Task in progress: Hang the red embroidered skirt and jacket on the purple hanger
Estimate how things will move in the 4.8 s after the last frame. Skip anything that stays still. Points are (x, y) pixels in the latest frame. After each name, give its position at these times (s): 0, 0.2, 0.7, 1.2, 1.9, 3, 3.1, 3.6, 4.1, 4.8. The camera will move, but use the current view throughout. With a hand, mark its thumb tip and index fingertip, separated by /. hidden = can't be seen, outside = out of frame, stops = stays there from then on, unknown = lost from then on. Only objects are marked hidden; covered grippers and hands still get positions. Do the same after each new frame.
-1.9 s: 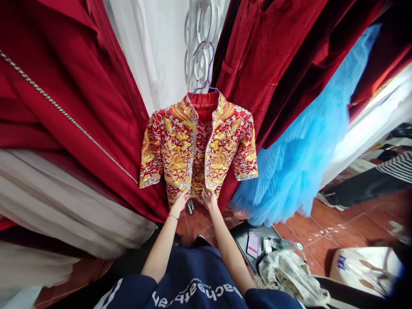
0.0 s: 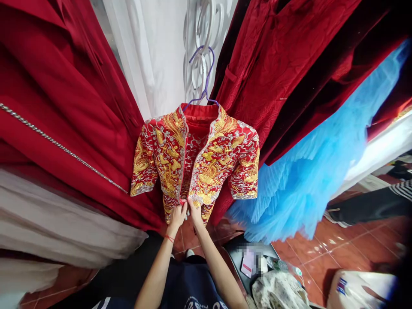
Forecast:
left hand: (186, 205)/(188, 209) (182, 205)/(183, 209) (181, 202)/(178, 202) (188, 201)/(187, 203) (187, 198)/(185, 204) (192, 206)/(190, 216) (195, 214)/(194, 222) (188, 201)/(190, 200) (191, 207)/(188, 206) (191, 208)/(191, 209)

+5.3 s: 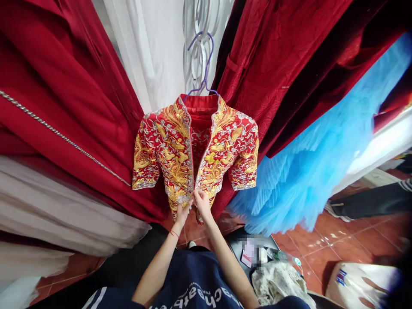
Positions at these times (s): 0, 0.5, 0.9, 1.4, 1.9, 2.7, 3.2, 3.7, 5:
left hand: (193, 200)/(192, 200) (192, 196)/(191, 197) (190, 194)/(188, 193) (183, 176)/(182, 178) (163, 114)/(159, 115) (152, 116)/(150, 124) (155, 140)/(153, 139) (145, 144)/(144, 144) (181, 131)/(175, 113)
right hand: (193, 190)/(193, 198) (195, 153)/(192, 158) (197, 124)/(192, 131) (224, 111)/(223, 119) (244, 122)/(244, 116) (245, 113)/(241, 118) (240, 139)/(239, 139) (246, 150)/(247, 153) (230, 130)/(233, 115)

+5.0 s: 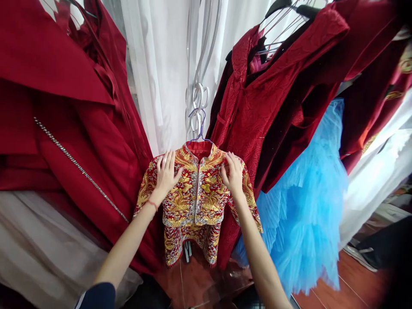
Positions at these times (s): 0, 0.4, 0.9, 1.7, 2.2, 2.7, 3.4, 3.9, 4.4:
left hand: (183, 169)/(178, 155) (182, 230)/(186, 231) (187, 182)/(188, 181) (202, 158)/(199, 161) (203, 158)/(199, 161) (201, 164)/(199, 159) (189, 209)/(188, 210) (186, 214)/(185, 215) (184, 207)/(181, 208)
right hand: (223, 169)/(224, 157) (207, 232)/(202, 233) (204, 188)/(201, 187) (198, 164)/(196, 169) (197, 171)/(196, 178) (196, 185)/(195, 195) (192, 220)/(192, 229) (191, 218)/(195, 224) (186, 217)/(188, 224)

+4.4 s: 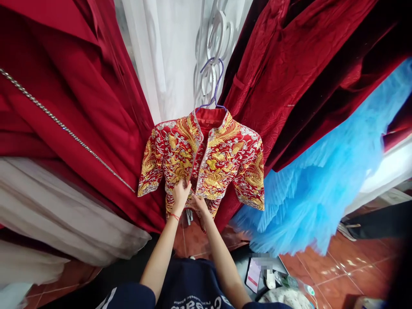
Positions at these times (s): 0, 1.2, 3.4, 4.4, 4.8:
red and gold embroidered jacket: (202, 158) (203, 159) (243, 177) (282, 180) (285, 210)
red embroidered skirt: (195, 206) (195, 206) (195, 206) (199, 177) (173, 183)
left hand: (189, 182)/(186, 183) (186, 188)/(182, 188) (165, 139)/(162, 138) (166, 129)/(164, 125) (204, 137)/(205, 133)
right hand: (191, 192)/(193, 198) (204, 196)/(208, 200) (256, 131)/(255, 133) (337, 147)/(334, 135) (258, 155)/(274, 137)

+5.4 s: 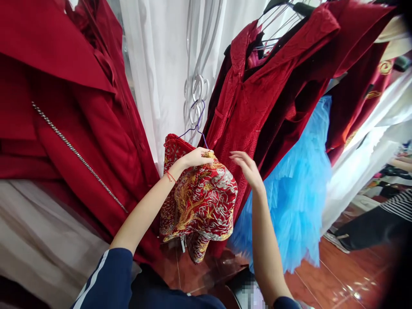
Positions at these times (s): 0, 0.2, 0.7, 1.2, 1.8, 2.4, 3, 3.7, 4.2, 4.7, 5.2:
red and gold embroidered jacket: (206, 199) (209, 203) (214, 206) (218, 204) (213, 203) (224, 192) (191, 204) (198, 191) (209, 198) (186, 283) outside
left hand: (214, 163)/(212, 163) (215, 164)/(212, 163) (217, 167)/(215, 163) (217, 162)/(215, 161) (214, 148)/(212, 149) (221, 143)/(216, 145) (174, 156)/(181, 155) (186, 172)/(188, 174) (187, 182)/(189, 182) (146, 242)/(152, 245) outside
right hand: (235, 158)/(230, 155) (219, 162)/(216, 166) (219, 157)/(212, 161) (218, 158)/(219, 162) (219, 156)/(216, 161) (240, 157)/(238, 158) (189, 175)/(187, 172) (235, 164)/(235, 169) (234, 199)/(239, 205) (219, 247)/(217, 252) outside/(152, 290)

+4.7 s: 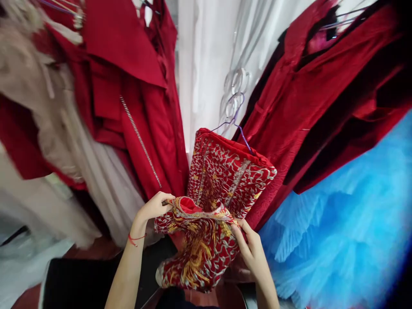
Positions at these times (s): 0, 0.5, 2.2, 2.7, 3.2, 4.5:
red and gold embroidered jacket: (198, 242) outside outside hidden hidden hidden
red embroidered skirt: (225, 179) (225, 179) (225, 179) (225, 179) (225, 179) (224, 167)
left hand: (173, 205)/(177, 208) (126, 293)/(135, 278) outside unknown
right hand: (232, 227)/(229, 230) (160, 232)/(174, 231) (23, 299)/(22, 290) (165, 228)/(161, 228) (236, 183)/(231, 180) (211, 150)/(210, 151)

